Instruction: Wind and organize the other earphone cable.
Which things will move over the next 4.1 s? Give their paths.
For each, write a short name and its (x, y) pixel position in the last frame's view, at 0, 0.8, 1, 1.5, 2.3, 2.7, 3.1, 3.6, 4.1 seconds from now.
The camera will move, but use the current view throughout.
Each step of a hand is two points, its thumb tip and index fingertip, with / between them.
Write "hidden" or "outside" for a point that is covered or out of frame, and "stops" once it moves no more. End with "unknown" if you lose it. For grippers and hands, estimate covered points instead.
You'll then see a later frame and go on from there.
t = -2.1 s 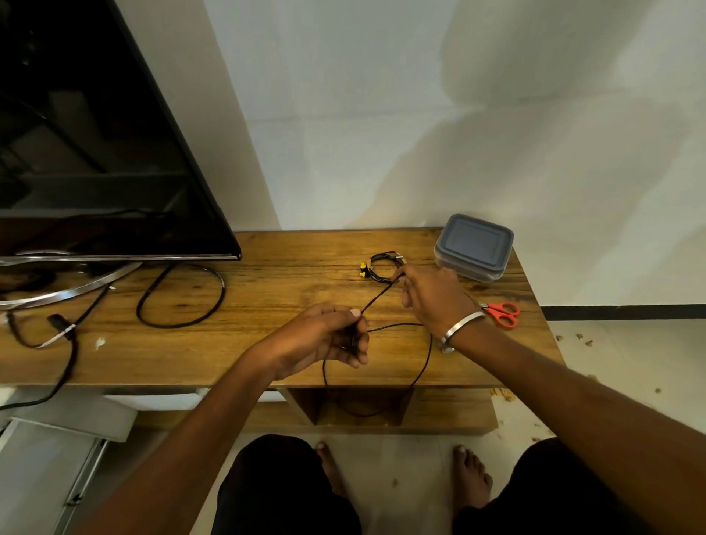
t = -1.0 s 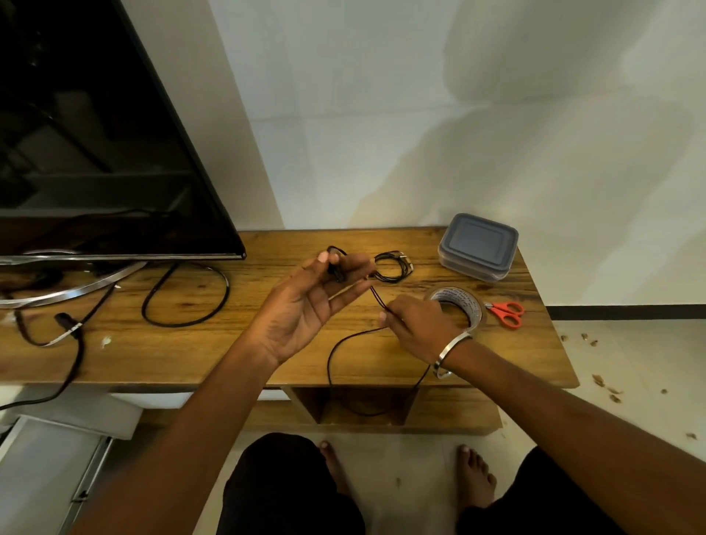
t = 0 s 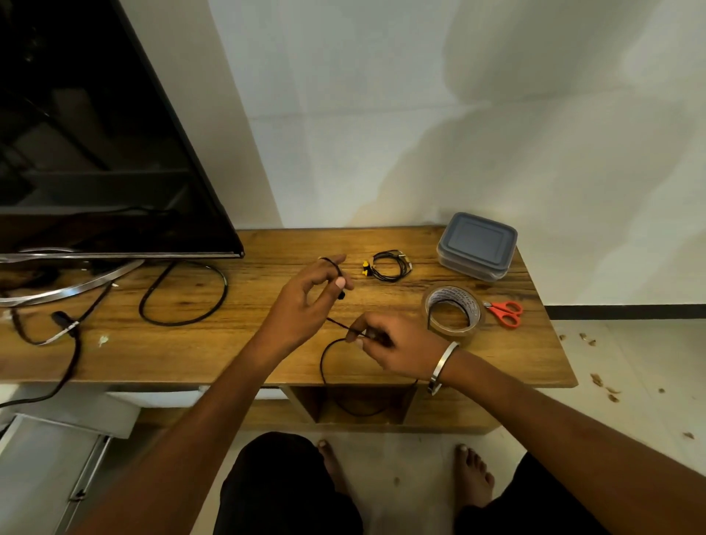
black earphone cable: (342, 328) (359, 321) (360, 321) (352, 327) (340, 295) (342, 305) (349, 316) (366, 337) (364, 339)
left hand: (343, 281)/(350, 289) (359, 317)/(367, 326) (364, 322)/(372, 330) (350, 319)/(351, 331) (331, 268)/(347, 273) (348, 281)/(360, 283) (355, 318)/(366, 321) (368, 340)/(374, 355) (372, 323)/(376, 340)
right hand: (356, 337)/(348, 336) (367, 313)/(359, 304) (367, 312)/(358, 304) (370, 312)/(372, 292) (365, 322)/(352, 331) (351, 344)/(345, 359) (368, 319)/(364, 330) (371, 312)/(372, 312) (376, 311)/(372, 315)

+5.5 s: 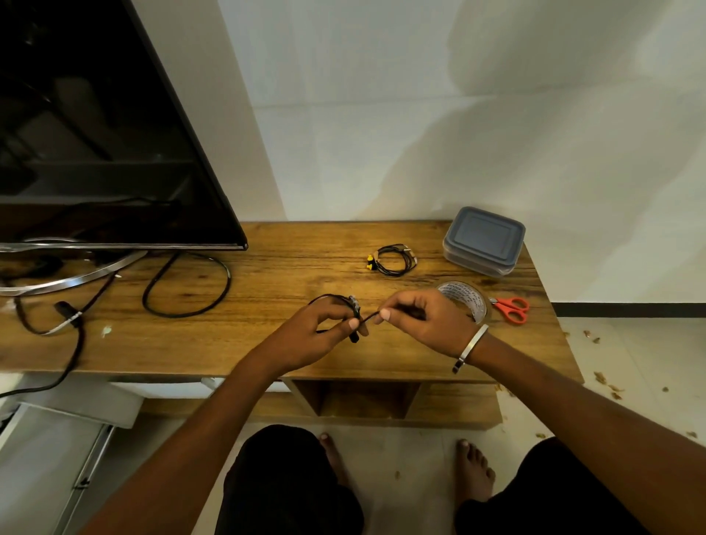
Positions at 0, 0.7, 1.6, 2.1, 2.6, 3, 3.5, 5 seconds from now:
black earphone cable: (353, 314) (361, 326) (350, 296) (353, 332) (355, 343) (360, 343) (356, 338) (344, 298)
left hand: (360, 322)/(370, 333) (368, 304)/(367, 328) (365, 294)/(372, 303) (362, 317)/(362, 343) (356, 311)/(342, 332) (353, 307)/(337, 324) (346, 294)/(336, 314) (333, 277)/(326, 283)
right hand: (380, 310)/(373, 317) (385, 294)/(375, 293) (367, 325)/(357, 328) (372, 313)/(368, 316) (370, 310)/(364, 308) (369, 314)/(356, 305) (366, 331)/(350, 315) (353, 271)/(352, 270)

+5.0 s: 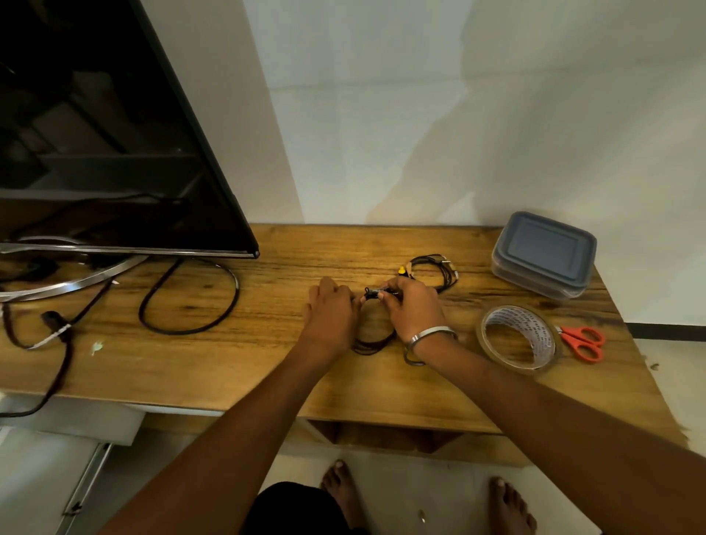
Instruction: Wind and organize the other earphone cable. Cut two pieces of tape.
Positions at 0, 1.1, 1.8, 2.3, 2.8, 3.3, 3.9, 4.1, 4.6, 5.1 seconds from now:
brown tape roll: (517, 339) (517, 339) (511, 341) (510, 342) (521, 344) (527, 354) (520, 356) (520, 358) (526, 360) (528, 361)
left hand: (359, 293)/(349, 299) (363, 278)/(357, 270) (464, 356)/(466, 333) (472, 359)/(466, 326) (508, 348)/(487, 309) (520, 386)/(480, 314) (493, 343)/(486, 302) (487, 332)/(500, 301) (516, 338)/(489, 327) (503, 331)/(498, 333)
right hand: (383, 288)/(382, 286) (390, 297)/(398, 285) (531, 347)/(519, 342) (530, 375)/(518, 357) (539, 386)/(528, 345) (527, 396)/(521, 358) (526, 392)/(515, 363) (527, 396)/(516, 366) (527, 399)/(518, 370) (531, 402)/(521, 372)

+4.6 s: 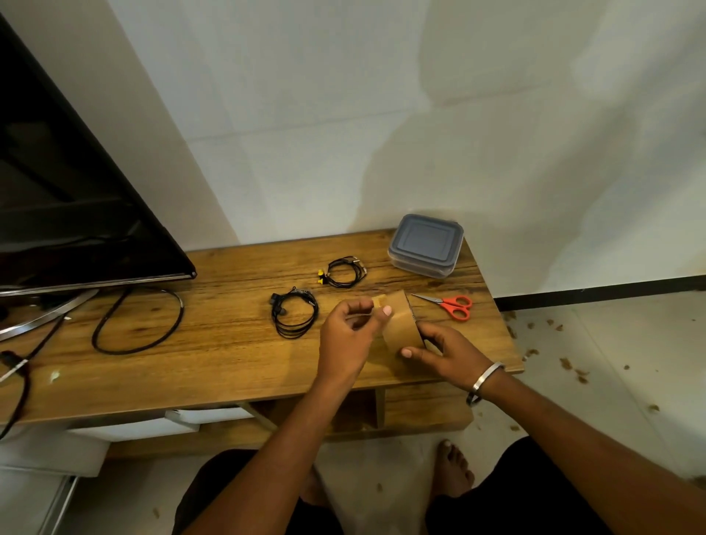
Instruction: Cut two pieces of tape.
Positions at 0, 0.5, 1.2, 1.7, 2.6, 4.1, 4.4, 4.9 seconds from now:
brown tape roll: (399, 322) (401, 323) (402, 323) (403, 324) (403, 325) (399, 334) (395, 334) (390, 335)
left hand: (385, 306)/(371, 302) (377, 303)/(375, 305) (384, 313)/(377, 286) (386, 314)/(372, 274) (384, 302)/(395, 287) (387, 304)/(397, 291) (390, 310)/(395, 288) (370, 300)/(387, 287)
right hand: (401, 350)/(393, 330) (406, 352)/(399, 332) (406, 353)/(398, 335) (407, 352)/(399, 332) (406, 354)/(399, 335) (394, 349)/(387, 335) (391, 350)/(385, 335) (383, 342)/(377, 336)

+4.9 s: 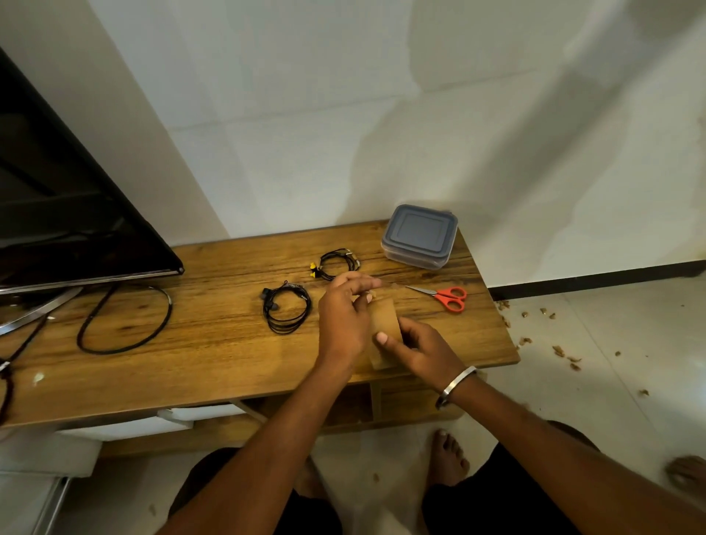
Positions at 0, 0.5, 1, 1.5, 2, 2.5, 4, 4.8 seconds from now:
red-handled scissors: (445, 297) (445, 297) (445, 297) (445, 297) hidden hidden (435, 299) (440, 312)
left hand: (364, 294)/(380, 280) (359, 300)/(380, 281) (370, 302)/(381, 281) (381, 292)/(378, 267) (388, 293)/(388, 280) (397, 301)/(400, 288) (399, 299)/(403, 280) (398, 301)/(401, 282)
right hand: (378, 336)/(371, 330) (379, 337)/(373, 333) (389, 323)/(393, 318) (387, 293)/(381, 283) (391, 282)/(387, 278) (393, 279)/(389, 276) (441, 308)/(439, 308) (443, 329)/(457, 326)

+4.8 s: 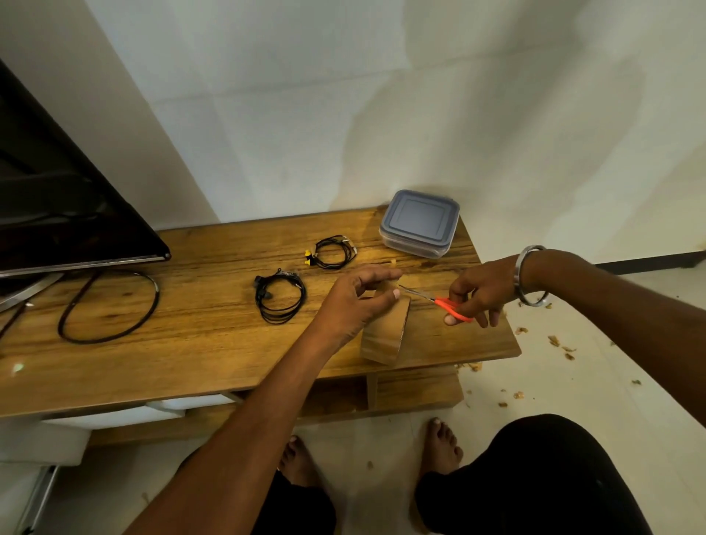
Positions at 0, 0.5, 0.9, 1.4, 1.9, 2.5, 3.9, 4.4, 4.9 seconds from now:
brown tape roll: (385, 330) (385, 331) (385, 332) (384, 332) (381, 332) (373, 322) (424, 316) stops
red-handled scissors: (443, 304) (431, 296) (428, 294) (439, 290) (448, 293) (456, 292) hidden hidden hidden
left hand: (398, 292)/(401, 271) (400, 294)/(403, 273) (400, 296)/(404, 272) (399, 300)/(401, 265) (390, 293)/(393, 261) (371, 279)/(375, 242) (391, 289)/(380, 263) (378, 292)/(377, 268) (351, 298)/(349, 266)
right hand: (444, 321)/(458, 318) (432, 312)/(445, 308) (430, 308)/(445, 301) (437, 307)/(450, 301) (454, 299)/(464, 291) (390, 294)/(377, 279) (428, 295)/(425, 284) (423, 296)/(423, 283) (404, 291)/(409, 263)

